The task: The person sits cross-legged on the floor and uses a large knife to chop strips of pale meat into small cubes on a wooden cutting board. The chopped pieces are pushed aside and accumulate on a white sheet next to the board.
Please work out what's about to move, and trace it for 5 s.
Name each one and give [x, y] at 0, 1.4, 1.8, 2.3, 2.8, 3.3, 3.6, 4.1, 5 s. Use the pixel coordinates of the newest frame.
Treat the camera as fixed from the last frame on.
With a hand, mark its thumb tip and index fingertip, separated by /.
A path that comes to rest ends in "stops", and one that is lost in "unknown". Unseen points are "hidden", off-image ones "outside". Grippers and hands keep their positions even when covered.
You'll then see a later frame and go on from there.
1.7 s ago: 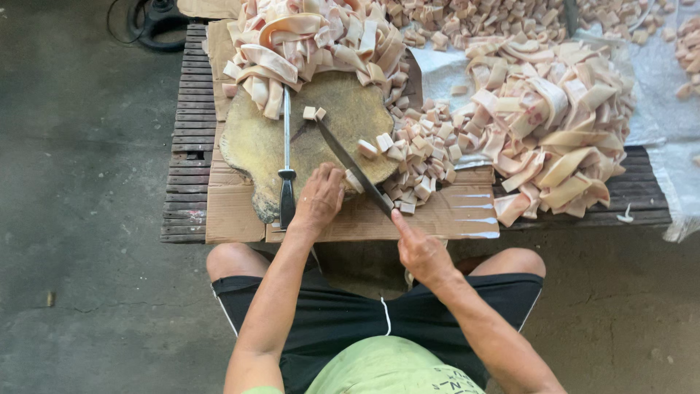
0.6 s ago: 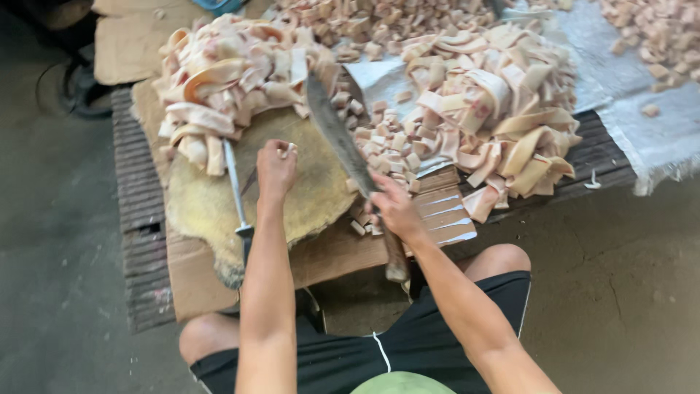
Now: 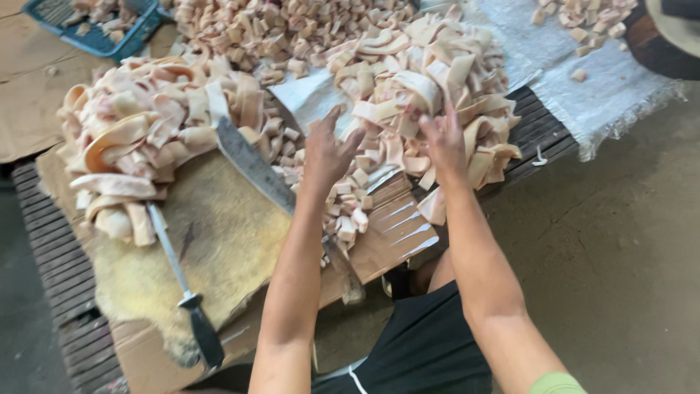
large knife with wooden handle: [282, 197] [282, 197] [285, 205] [295, 207] [299, 247] [297, 253] [321, 210] [316, 215] [316, 238]
handful of pale meat strips: [396, 109] [141, 287] [50, 383] stops
pale meat strip: hidden hidden [176, 230] [81, 258] [258, 260] [262, 244] [268, 233] [267, 236] hidden
pale meat strip: hidden hidden hidden [94, 338] [94, 338] [94, 338] [94, 338] [94, 338] [79, 350]
left hand: [361, 132]/[338, 109] [209, 217]/[213, 209] [190, 236]/[175, 229] [113, 265]/[104, 256] [235, 281]/[240, 250] [236, 264]/[250, 249] [248, 253]/[258, 243] [246, 250]/[250, 247] [134, 284]/[136, 282]
right hand: [427, 125]/[442, 108] [244, 221]/[233, 198] [291, 231]/[303, 219] [314, 256]/[317, 251] [334, 289]/[322, 258] [333, 296]/[315, 272] [354, 287]/[351, 261] [354, 305]/[352, 288] [347, 289]/[337, 257]

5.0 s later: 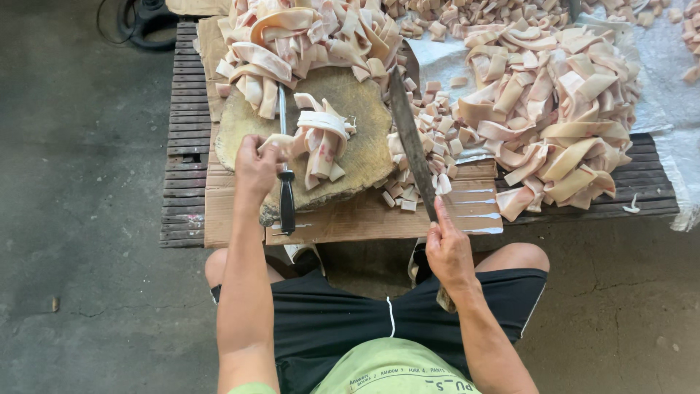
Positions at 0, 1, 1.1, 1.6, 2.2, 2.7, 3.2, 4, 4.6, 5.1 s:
large knife with wooden handle: [420, 175] [437, 158] [436, 158] [423, 178] [404, 183] [411, 176] [421, 152] [420, 177] [429, 150] [431, 146]
pale meat strip: [278, 146] [370, 152] [370, 154] [381, 155] [363, 163] [371, 163] [379, 159] [373, 155] [374, 155] hidden
left hand: [273, 143]/[272, 144] [357, 176]/[369, 164] [369, 184]/[363, 163] [373, 170]/[384, 149] [360, 181]/[354, 145] [354, 185]/[348, 165] [376, 175]/[373, 161] [359, 170]/[358, 161] [365, 169]/[360, 164] [358, 170]/[354, 154]
right hand: [433, 225]/[439, 195] [451, 210]/[456, 182] [452, 210]/[457, 181] [438, 223]/[443, 197] [421, 225]/[421, 194] [431, 223]/[431, 190] [438, 214]/[444, 185] [440, 234]/[444, 202] [443, 221]/[453, 191] [444, 223]/[455, 194]

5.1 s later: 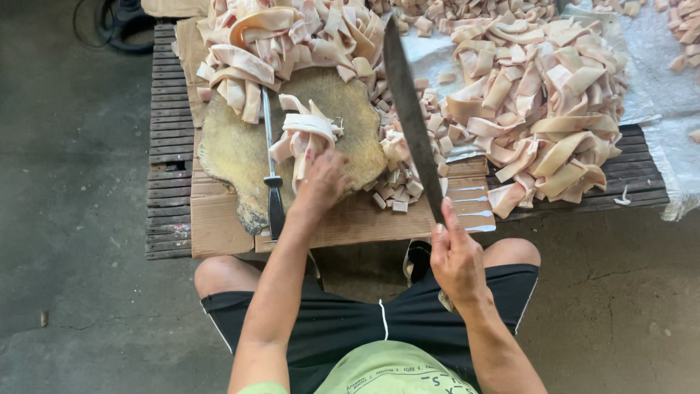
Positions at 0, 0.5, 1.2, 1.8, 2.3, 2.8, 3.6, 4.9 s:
large knife with wooden handle: [422, 153] [464, 150] [463, 175] [446, 172] [447, 167] [397, 181] [403, 181] [388, 211]
curved white meat strip: [308, 125] [308, 125] [308, 125] [308, 125] [308, 125] [308, 125] [308, 125] [281, 129]
left hand: [349, 179]/[345, 162] [395, 184]/[402, 157] [403, 173]/[406, 167] [388, 171]/[385, 153] [403, 180]/[401, 171] [357, 168]/[356, 158] [332, 161]/[331, 140] [276, 140]/[269, 127]
right hand: [437, 230]/[448, 201] [470, 230]/[483, 201] [468, 232]/[478, 207] [455, 222]/[462, 198] [455, 225]/[463, 201] [417, 229]/[418, 200] [421, 235]/[424, 206] [417, 248]/[413, 220]

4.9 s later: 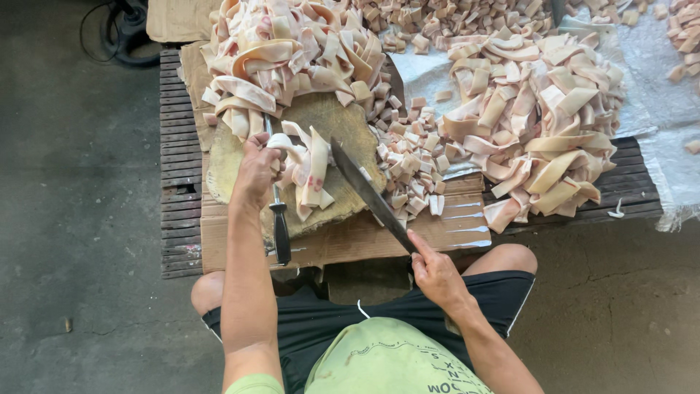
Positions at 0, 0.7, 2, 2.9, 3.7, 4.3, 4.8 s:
large knife with wooden handle: [387, 219] [428, 192] [415, 176] [401, 192] [388, 195] [387, 211] [413, 208]
curved white meat strip: [280, 143] [275, 132] [361, 186] [369, 178] [361, 183] [358, 187] hidden
long meat strip with red mark: [316, 164] [316, 164] [316, 164] [316, 164] [316, 164] [315, 156] [295, 168]
left hand: [276, 152]/[269, 138] [287, 139]/[268, 124] [350, 206]/[348, 177] [361, 196]/[356, 175] [356, 199]/[350, 187] [322, 185]/[312, 173] [291, 169]/[288, 157]
right hand: [415, 255]/[411, 227] [441, 241]/[446, 214] [433, 241]/[440, 212] [422, 245]/[425, 212] [411, 256]/[413, 225] [414, 261]/[416, 227] [436, 259]/[440, 229]

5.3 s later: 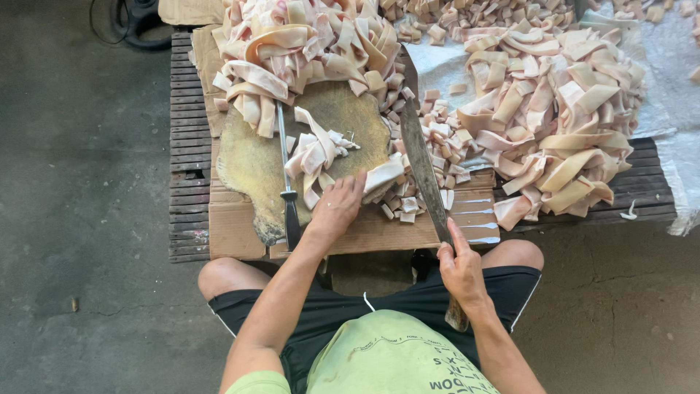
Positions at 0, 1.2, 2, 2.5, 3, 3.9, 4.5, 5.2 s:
large knife with wooden handle: [431, 197] [424, 170] [393, 190] [391, 196] [392, 200] [420, 158] [384, 203] [427, 184]
long meat strip with red mark: [378, 176] [359, 189] [361, 181] [362, 185] [364, 186] [363, 173] [358, 171] hidden
left hand: [350, 193]/[361, 167] [336, 215]/[332, 194] [347, 208]/[344, 190] [352, 199]/[348, 188] [355, 193]/[352, 185] [357, 193]/[350, 185] [345, 189]/[356, 177] [323, 180]/[313, 165]
right hand: [444, 244]/[451, 218] [439, 236]/[446, 208] [413, 235]/[412, 205] [414, 239]/[412, 212] [414, 244]/[413, 215] [439, 244]/[449, 221] [409, 248]/[406, 218] [442, 244]/[452, 224]

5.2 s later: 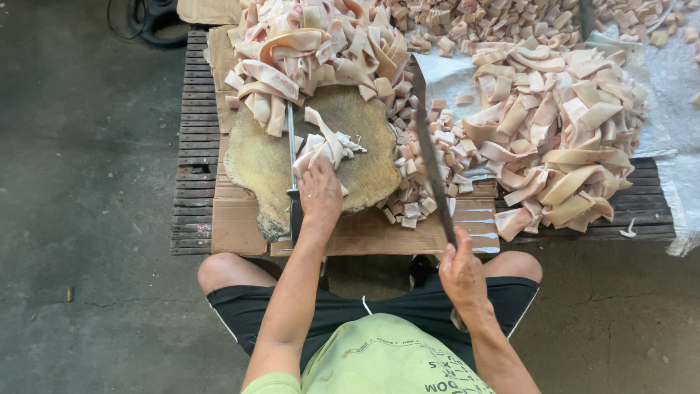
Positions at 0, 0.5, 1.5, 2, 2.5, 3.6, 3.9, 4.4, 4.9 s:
large knife with wooden handle: [436, 186] [427, 197] [430, 191] [410, 189] [405, 195] [425, 177] [394, 201] [411, 217] [421, 210]
narrow pale meat strip: [322, 126] [326, 125] [385, 171] [372, 177] [368, 179] [370, 179] [363, 184] hidden hidden
left hand: [333, 178]/[324, 162] [332, 155]/[328, 141] [350, 198]/[372, 182] [343, 204]/[352, 186] [346, 200]/[348, 190] [362, 190]/[360, 184] [364, 194]/[357, 183] [319, 159]/[309, 145] [318, 140]/[314, 141]
right hand: [448, 246]/[459, 227] [439, 241]/[449, 218] [439, 236]/[448, 209] [430, 234]/[431, 206] [425, 234]/[424, 208] [437, 243]/[446, 217] [416, 252]/[417, 222] [433, 256]/[441, 231] [435, 249]/[441, 223]

